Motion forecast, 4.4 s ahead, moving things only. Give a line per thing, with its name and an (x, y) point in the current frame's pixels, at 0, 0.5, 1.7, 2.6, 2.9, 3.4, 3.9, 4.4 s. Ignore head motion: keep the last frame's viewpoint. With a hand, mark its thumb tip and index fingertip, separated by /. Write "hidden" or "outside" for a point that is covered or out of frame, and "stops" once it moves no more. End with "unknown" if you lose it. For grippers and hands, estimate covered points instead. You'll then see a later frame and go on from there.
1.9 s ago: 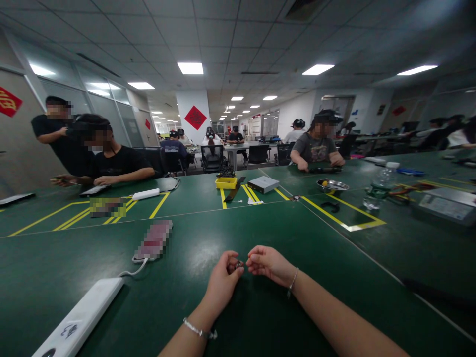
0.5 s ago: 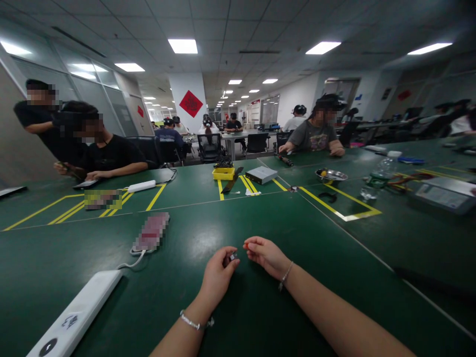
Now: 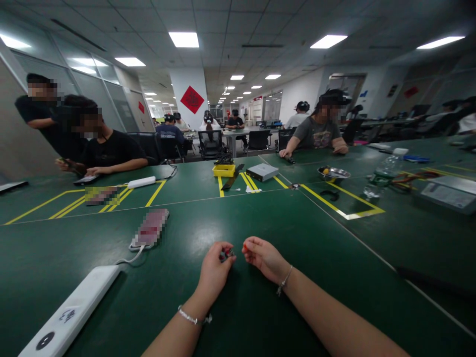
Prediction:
small black and silver switch body: (226, 255) hidden (235, 257) (231, 259) (250, 241) (331, 229) (332, 232) hidden
small red-orange button cap: (245, 248) (246, 248) (241, 254) (235, 255) (260, 250) (298, 241) (331, 233) (331, 233)
left hand: (232, 257)/(233, 248) (229, 247)/(236, 256) (238, 259)/(237, 257) (234, 256)/(232, 259) (238, 259)/(234, 247) (227, 253)/(225, 244) (231, 260)/(233, 243) (231, 261)/(235, 246)
right hand: (246, 243)/(247, 245) (245, 242)/(246, 249) (240, 250)/(242, 249) (236, 251)/(232, 257) (254, 235)/(256, 234) (334, 227)/(333, 229) (248, 255)/(241, 241) (330, 232)/(323, 223)

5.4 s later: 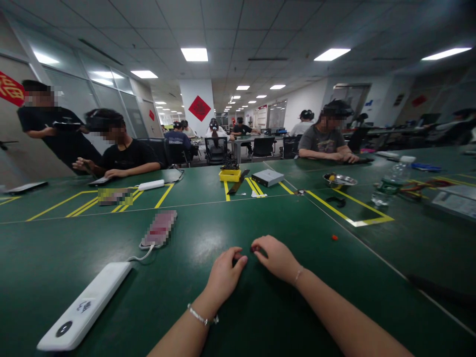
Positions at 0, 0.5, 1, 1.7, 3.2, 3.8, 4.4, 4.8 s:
small black and silver switch body: hidden (229, 255) (232, 254) (235, 253) (242, 250) (294, 244) (341, 239) (341, 239)
small red-orange button cap: (334, 237) hidden hidden (249, 249) (245, 248) (300, 242) (344, 237) (344, 237)
left hand: (243, 258)/(244, 253) (238, 253)/(238, 252) (237, 252)/(237, 245) (241, 256)/(241, 248) (242, 257)/(239, 248) (237, 259)/(237, 250) (239, 258)/(238, 244) (243, 265)/(244, 250)
right hand: (258, 251)/(253, 251) (306, 229)/(308, 219) (314, 234)/(310, 232) (250, 247)/(247, 244) (248, 245)/(245, 242) (340, 234)/(339, 233) (295, 227)/(294, 217) (269, 244)/(263, 232)

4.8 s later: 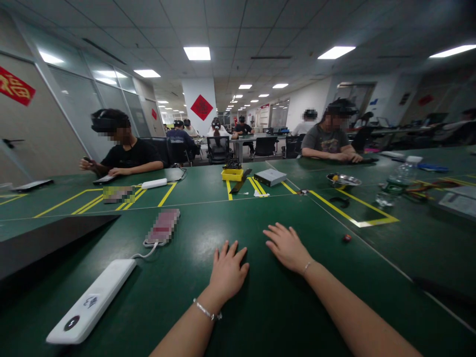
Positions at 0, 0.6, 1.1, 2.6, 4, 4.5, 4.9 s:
small black and silver switch body: (346, 239) hidden hidden (242, 251) (245, 252) (246, 253) (256, 243)
small red-orange button cap: (349, 237) hidden hidden hidden (254, 247) (251, 246) (260, 239)
left hand: (246, 265)/(247, 249) (246, 265)/(247, 251) (245, 266)/(246, 252) (240, 251)/(243, 248) (244, 258)/(245, 252) stops
right hand: (272, 243)/(266, 232) (331, 234)/(328, 233) (328, 227)/(326, 228) (317, 230)/(318, 224) (252, 246)/(252, 248) (255, 243)/(248, 252) (262, 238)/(260, 236)

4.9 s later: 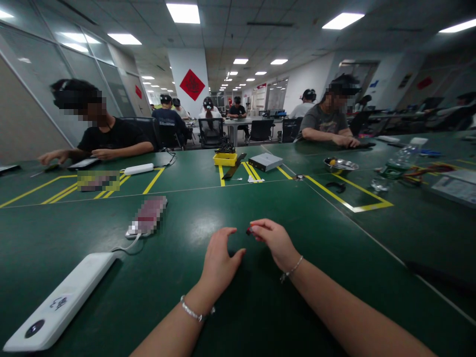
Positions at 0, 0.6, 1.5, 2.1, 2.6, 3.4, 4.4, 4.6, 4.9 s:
small black and silver switch body: (248, 232) (290, 230) (344, 227) hidden hidden hidden (237, 237) (234, 237) (233, 239)
small red-orange button cap: (252, 231) (292, 228) (342, 225) (342, 225) (342, 225) (342, 225) (263, 235) (246, 237) (245, 240)
left hand: (237, 247)/(235, 233) (229, 249)/(231, 238) (236, 253)/(236, 237) (236, 253)/(237, 239) (236, 253)/(237, 239) (242, 246)/(246, 246) (235, 240)/(239, 239) (232, 235)/(238, 241) (237, 243)/(236, 237)
right hand: (255, 226)/(252, 224) (344, 222)/(345, 223) (281, 226)/(272, 218) (332, 219)/(332, 222) (332, 215)/(330, 217) (237, 253)/(229, 244) (254, 230)/(251, 230) (248, 231)/(246, 236) (248, 235)/(248, 232)

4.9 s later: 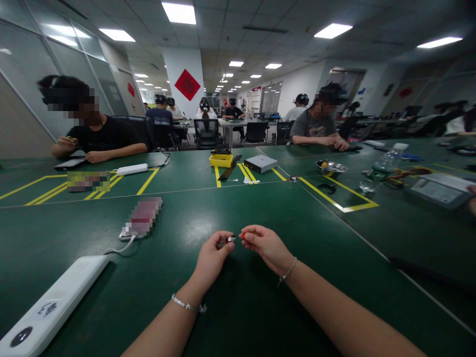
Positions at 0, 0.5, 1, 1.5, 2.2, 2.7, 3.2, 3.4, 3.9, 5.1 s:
small black and silver switch body: (230, 239) (235, 242) (233, 243) (233, 241) (291, 235) (342, 230) (342, 230) hidden hidden (230, 236)
small red-orange button cap: (243, 239) (240, 241) (237, 239) (237, 239) (309, 234) (348, 231) stops
left hand: (234, 243)/(233, 237) (236, 247)/(237, 241) (234, 246)/(236, 241) (234, 245)/(234, 241) (226, 242)/(222, 231) (228, 244)/(226, 231) (228, 247)/(226, 227) (229, 247)/(227, 228) (231, 248)/(230, 231) (227, 237)/(229, 240)
right hand: (245, 235)/(245, 232) (240, 239)/(242, 241) (245, 232)/(237, 238) (240, 237)/(235, 242) (342, 225)/(340, 224) (307, 214)/(305, 210) (268, 230)/(262, 221) (324, 219)/(318, 212) (333, 222)/(331, 223) (295, 218)/(298, 208)

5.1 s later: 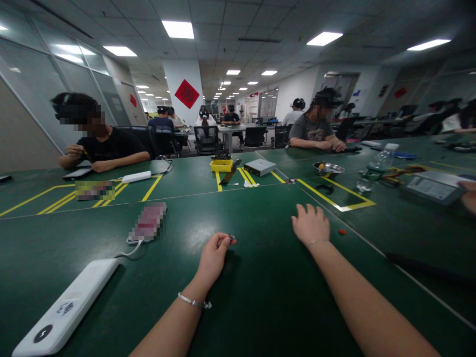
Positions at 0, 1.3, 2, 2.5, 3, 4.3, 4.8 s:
small black and silver switch body: (232, 238) (229, 239) (231, 241) (232, 241) (235, 243) (276, 218) hidden
small red-orange button cap: (341, 232) (244, 243) (244, 241) (243, 240) (242, 238) (277, 214) hidden
left hand: (230, 239)/(231, 241) (230, 240)/(231, 238) (230, 240)/(232, 239) (233, 244)/(233, 238) (235, 245)/(238, 240) (231, 241)/(227, 231) (225, 243)/(228, 238)
right hand: (294, 218)/(297, 209) (245, 245)/(241, 239) (244, 239)/(240, 240) (243, 240)/(240, 239) (242, 242)/(244, 236) (280, 215)/(277, 212) (335, 225)/(329, 221)

